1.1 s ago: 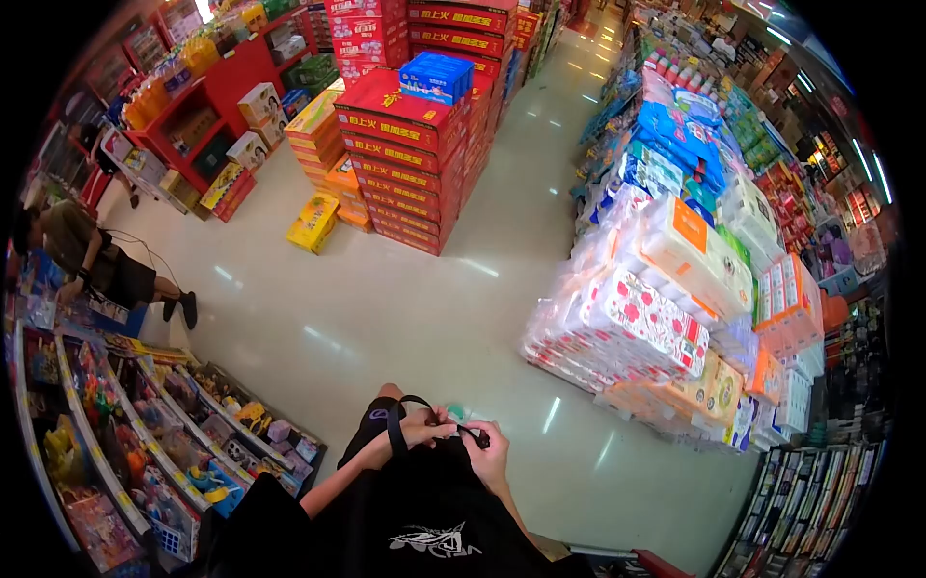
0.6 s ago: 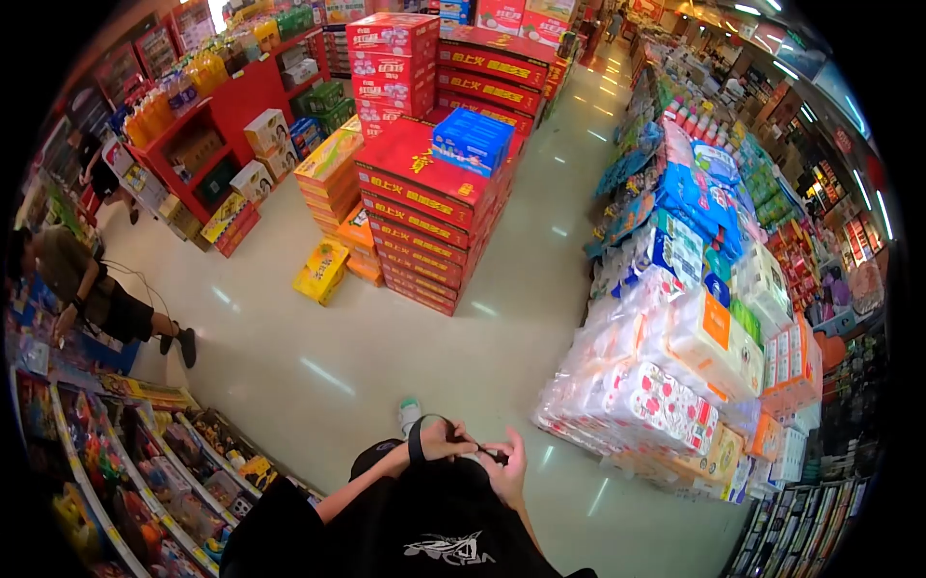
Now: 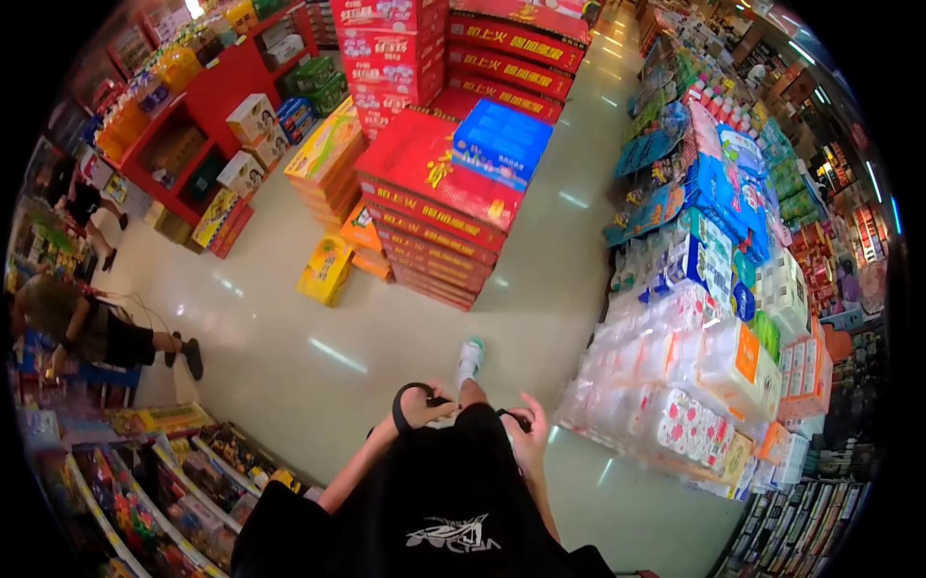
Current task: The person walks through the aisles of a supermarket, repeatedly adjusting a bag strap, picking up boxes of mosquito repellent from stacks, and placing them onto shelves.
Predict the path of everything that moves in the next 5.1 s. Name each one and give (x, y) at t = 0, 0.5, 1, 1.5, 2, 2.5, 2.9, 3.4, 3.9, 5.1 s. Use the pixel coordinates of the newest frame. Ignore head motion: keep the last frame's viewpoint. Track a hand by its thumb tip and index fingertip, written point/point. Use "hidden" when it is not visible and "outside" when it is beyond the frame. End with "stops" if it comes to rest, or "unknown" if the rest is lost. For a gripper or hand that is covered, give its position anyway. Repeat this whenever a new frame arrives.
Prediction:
blue mosquito repellent box: (493, 156) (493, 156) (496, 149) (491, 169) (483, 194) (481, 199) (484, 204) (483, 215) stops
left hand: (453, 406)/(435, 402) (449, 236)/(444, 219) (456, 138)/(453, 139) (452, 152)/(448, 144) (445, 174)/(446, 169) (443, 177)/(441, 169) (458, 193)/(443, 174) (463, 217)/(444, 187) stops
right hand: (504, 418)/(521, 395) (544, 255)/(553, 247) (516, 182)/(538, 172) (511, 187)/(538, 173) (509, 214)/(530, 196) (508, 224)/(524, 204) (513, 230)/(525, 208) (509, 234)/(527, 204) (508, 231)/(524, 212) (512, 232)/(529, 213)

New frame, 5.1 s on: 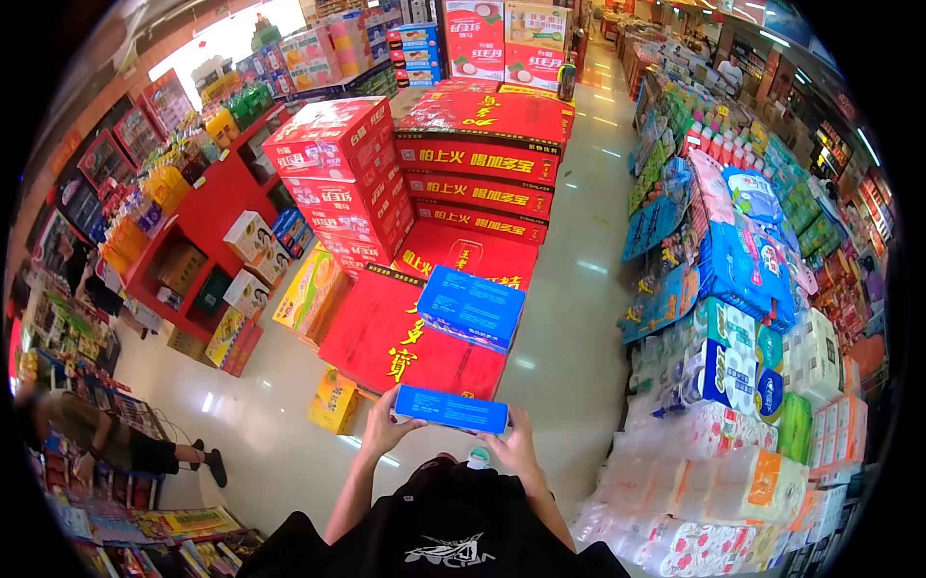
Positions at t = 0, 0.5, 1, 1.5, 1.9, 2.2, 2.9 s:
blue mosquito repellent box: (451, 410) (456, 413) (456, 417) (456, 399) (454, 399) (450, 409) (425, 501)
left hand: (425, 422)/(405, 386) (430, 425)/(410, 388) (428, 422)/(412, 392) (423, 410)/(413, 378) (422, 411)/(411, 379) (416, 419)/(408, 385) (395, 511)/(391, 476)
right hand: (480, 434)/(498, 409) (483, 437)/(503, 412) (479, 439)/(503, 407) (463, 423)/(488, 404) (461, 427)/(484, 413) (459, 436)/(486, 418) (434, 531)/(454, 514)

